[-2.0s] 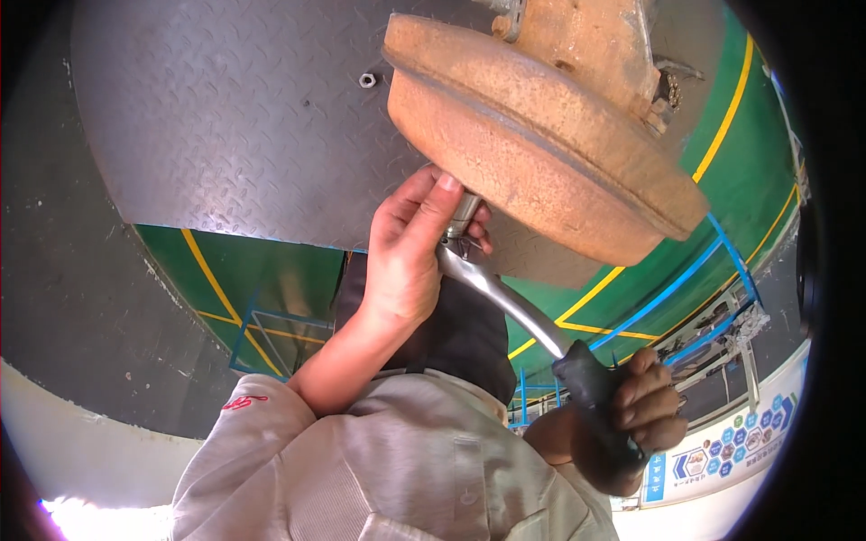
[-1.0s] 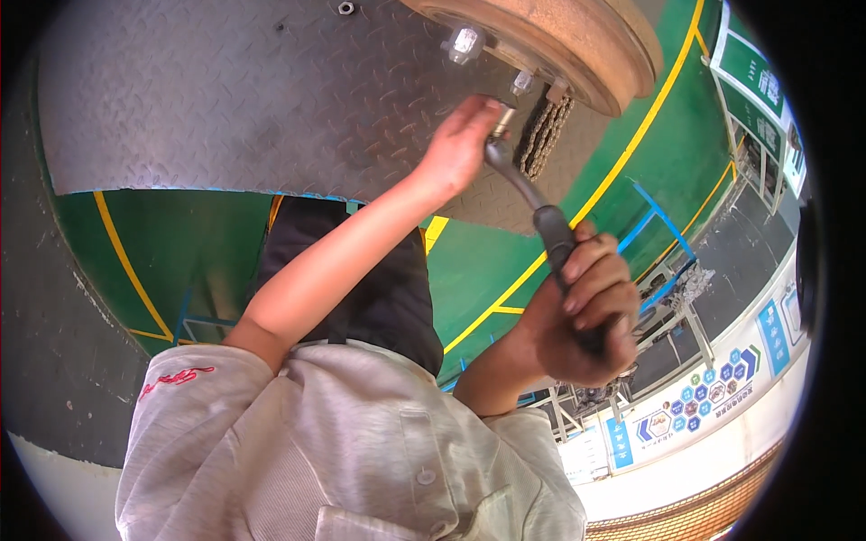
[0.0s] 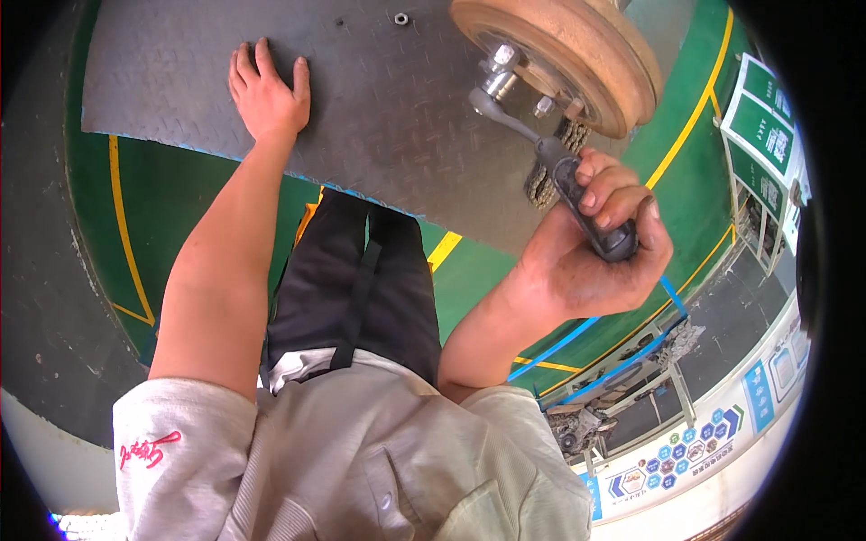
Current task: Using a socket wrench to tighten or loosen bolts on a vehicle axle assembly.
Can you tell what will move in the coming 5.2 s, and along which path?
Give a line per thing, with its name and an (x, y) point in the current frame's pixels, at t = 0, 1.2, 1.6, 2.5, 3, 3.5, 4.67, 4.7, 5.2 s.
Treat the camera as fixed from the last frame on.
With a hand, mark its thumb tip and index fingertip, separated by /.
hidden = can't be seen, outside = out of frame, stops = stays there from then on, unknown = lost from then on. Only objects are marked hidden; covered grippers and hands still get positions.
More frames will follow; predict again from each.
ratchet socket wrench with black handle: (544, 146) (462, 52) (504, 77) (536, 135) (579, 165) (653, 233) (599, 196) (590, 193) (511, 120)
rusty brake drum: (562, 54) (573, 44) (581, 51) (519, 48) (540, 51) (652, 62) (545, 51) (536, 49) (574, 55)
right hand: (663, 223)/(616, 228) (435, 17)/(440, 33) (473, 40)/(480, 55) (603, 179)/(591, 175) (652, 205)/(645, 213) (674, 231)/(678, 235) (660, 250)/(645, 250) (655, 245)/(640, 246) (395, 53)/(411, 64)

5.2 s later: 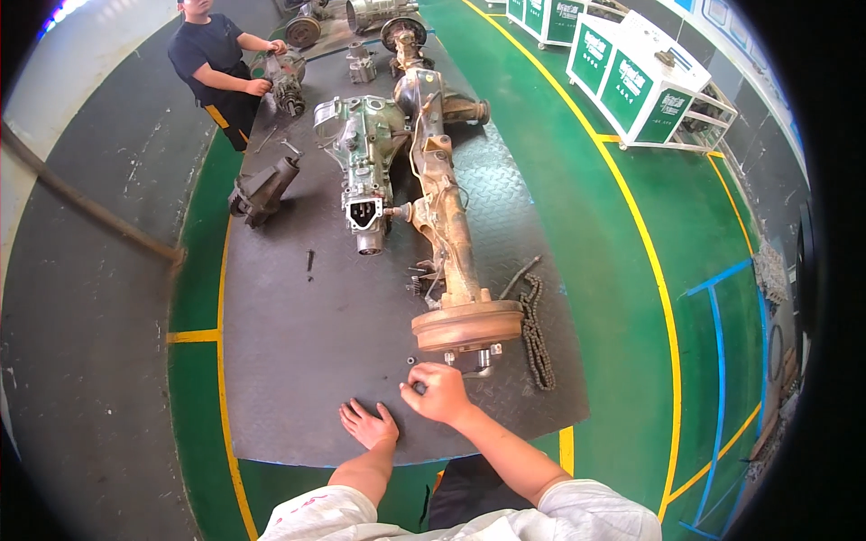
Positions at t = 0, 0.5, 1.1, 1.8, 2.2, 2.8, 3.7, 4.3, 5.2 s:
ratchet socket wrench with black handle: (465, 376) (490, 363) (508, 370) (388, 400) (453, 365) (570, 339) (481, 378) (539, 358) (453, 383)
rusty brake drum: (467, 326) (467, 325) (473, 327) (463, 330) (434, 332) (481, 313) (439, 334) (498, 307) (429, 347)
right hand: (407, 385)/(416, 385) (474, 367)/(475, 368) (569, 343)/(567, 345) (371, 398)/(381, 395) (494, 352)/(489, 347) (628, 308)/(620, 314) (490, 390)/(506, 386) (581, 340)/(573, 341) (431, 383)/(442, 380)

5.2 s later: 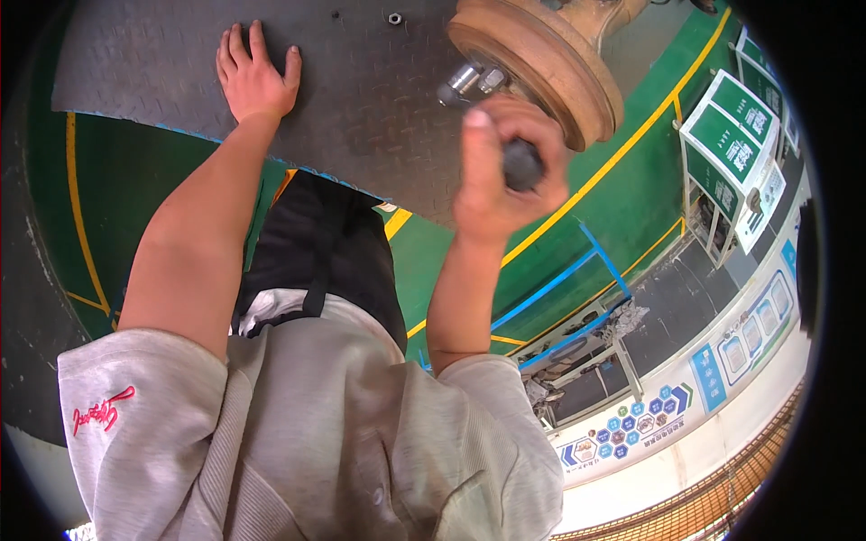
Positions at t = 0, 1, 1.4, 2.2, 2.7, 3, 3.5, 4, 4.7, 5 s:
ratchet socket wrench with black handle: (514, 157) (562, 204) (558, 208) (496, 129) (551, 193) (505, 152) (523, 141) (522, 124) (522, 147) (490, 122)
rusty brake drum: (539, 68) (547, 78) (541, 65) (558, 68) (559, 85) (500, 54) (552, 80) (566, 85) (551, 81) (510, 55)
right hand: (472, 112)/(496, 128) (605, 241)/(597, 237) (616, 288)/(625, 291) (334, 69)/(372, 42) (570, 195)/(576, 207) (549, 186)/(546, 183) (537, 146)/(547, 153) (508, 96)/(592, 92) (541, 148)/(594, 144) (531, 151)/(557, 145)

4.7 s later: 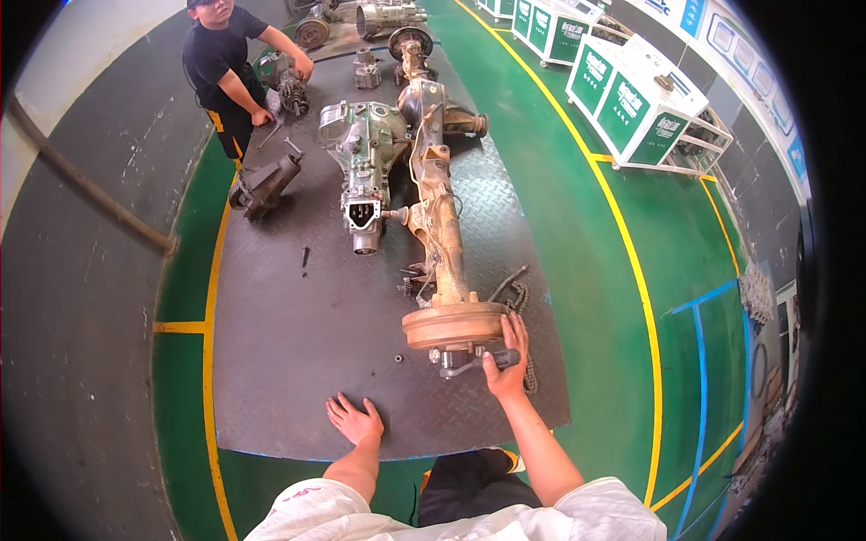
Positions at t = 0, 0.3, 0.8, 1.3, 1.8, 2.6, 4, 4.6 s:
ratchet socket wrench with black handle: (478, 362) (486, 362) (448, 363) (433, 368) (498, 360) (461, 373) (450, 361) (443, 365)
right hand: (486, 353)/(506, 319) (515, 351)/(531, 329) (444, 357)/(462, 309) (409, 361)/(423, 359) (535, 340)/(541, 337) (398, 389)/(406, 376) (452, 352)/(464, 335) (439, 369)/(453, 357)

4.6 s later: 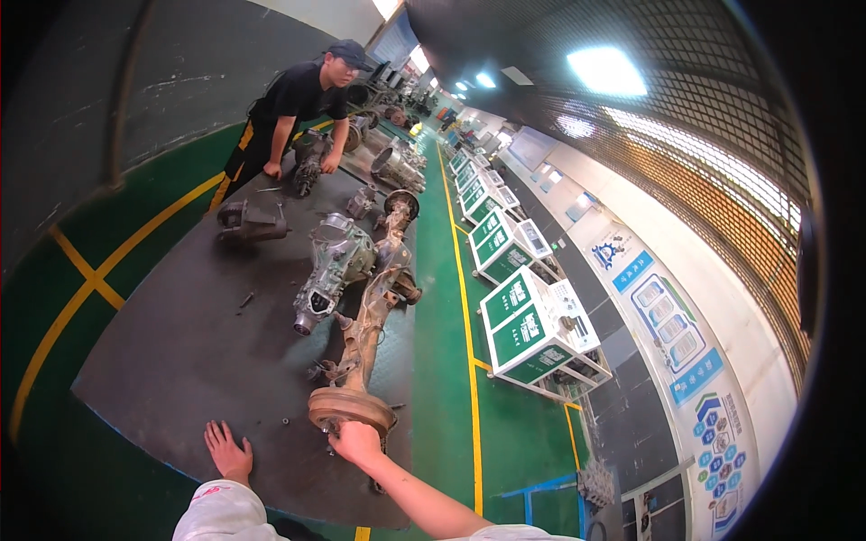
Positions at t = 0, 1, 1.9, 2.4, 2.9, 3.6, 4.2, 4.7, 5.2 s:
ratchet socket wrench with black handle: (333, 436) (344, 446) (342, 444) (336, 435) (334, 435) (332, 434) (332, 430) (349, 441) (353, 444)
left hand: (243, 442)/(221, 424) (237, 435)/(215, 420) outside (236, 415)/(231, 396) unknown
right hand: (330, 437)/(341, 433) (356, 442)/(361, 439) (366, 450)/(369, 449) (345, 439)/(351, 437) (317, 426)/(321, 412) (326, 438)/(333, 426) (344, 423)/(350, 424) (375, 433)/(380, 437) (396, 445)/(392, 453)

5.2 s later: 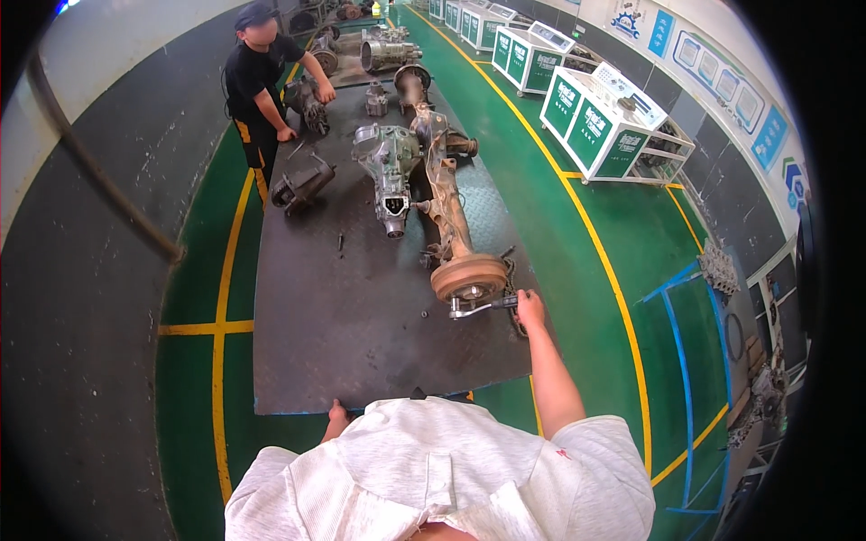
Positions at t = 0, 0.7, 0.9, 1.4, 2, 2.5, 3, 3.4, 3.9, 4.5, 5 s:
ratchet socket wrench with black handle: (487, 306) (479, 304) (458, 298) (431, 305) (472, 302) (506, 303) (491, 292) (467, 306) (493, 293) (512, 308) (467, 301)
right hand: (521, 289)/(523, 298) (492, 293)/(501, 296) (456, 292)/(461, 288) (428, 310)/(432, 309) (477, 294)/(480, 290) (538, 294)/(539, 295) (497, 280)/(500, 276) (422, 310)/(429, 305) (484, 289)/(491, 289) (527, 297)/(536, 298) (464, 301)/(474, 292)

